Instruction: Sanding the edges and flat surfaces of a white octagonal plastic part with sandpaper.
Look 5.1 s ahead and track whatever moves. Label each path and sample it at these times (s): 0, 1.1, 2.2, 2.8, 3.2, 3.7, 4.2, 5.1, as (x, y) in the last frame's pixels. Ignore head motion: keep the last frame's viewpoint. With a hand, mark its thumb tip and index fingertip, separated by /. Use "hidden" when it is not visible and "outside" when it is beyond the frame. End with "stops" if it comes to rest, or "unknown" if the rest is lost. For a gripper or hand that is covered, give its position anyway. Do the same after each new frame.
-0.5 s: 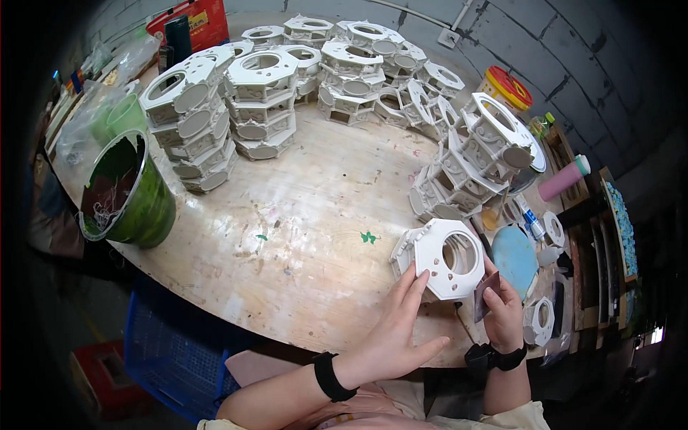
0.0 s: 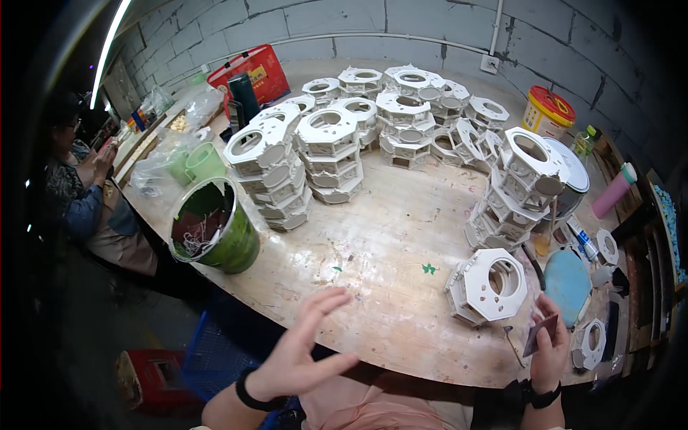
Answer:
white octagonal plastic part: (259, 144) (259, 144) (357, 373) (387, 409) (402, 384) (397, 381) (397, 377) (384, 382)
brown sandpaper piece: (541, 334) (473, 378) (451, 404) (445, 423) (453, 410) (445, 410) (444, 408) (434, 386)
left hand: (352, 358)/(347, 296) (242, 199)/(220, 158) (350, 412)/(359, 383) outside/(389, 422) outside/(353, 378) (387, 415)/(363, 375) (382, 405)/(367, 371) (373, 396)/(352, 359)
right hand: (535, 331)/(539, 307) (466, 378)/(472, 376) (444, 403)/(429, 385) (441, 419)/(433, 422) (460, 405)/(453, 411) (451, 405)/(444, 414) (447, 407)/(437, 408) (426, 387)/(434, 374)

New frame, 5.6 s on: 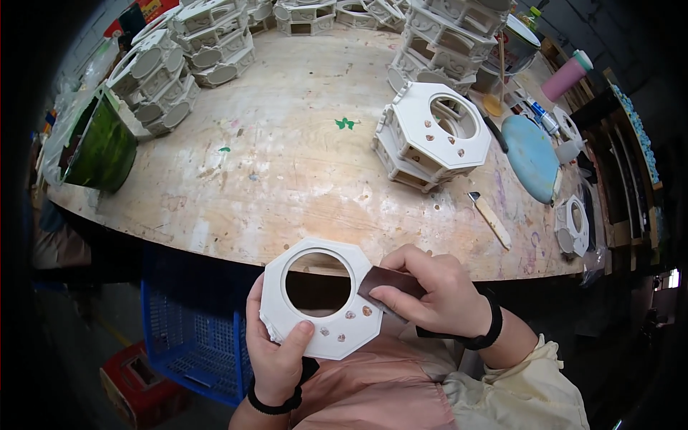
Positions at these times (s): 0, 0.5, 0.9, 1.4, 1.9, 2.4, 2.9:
white octagonal plastic part: (321, 298) (328, 309) (328, 307) (328, 306) (331, 300) (324, 370) (335, 366)
brown sandpaper piece: (389, 291) (407, 254) (386, 242) (387, 232) (367, 246) (387, 343) (393, 337)
right hand: (381, 280)/(390, 261) (394, 254)/(403, 238) (374, 247)/(382, 230) (373, 240)/(382, 223) (352, 254)/(370, 238) (382, 339)/(360, 330) (402, 323)/(362, 328)

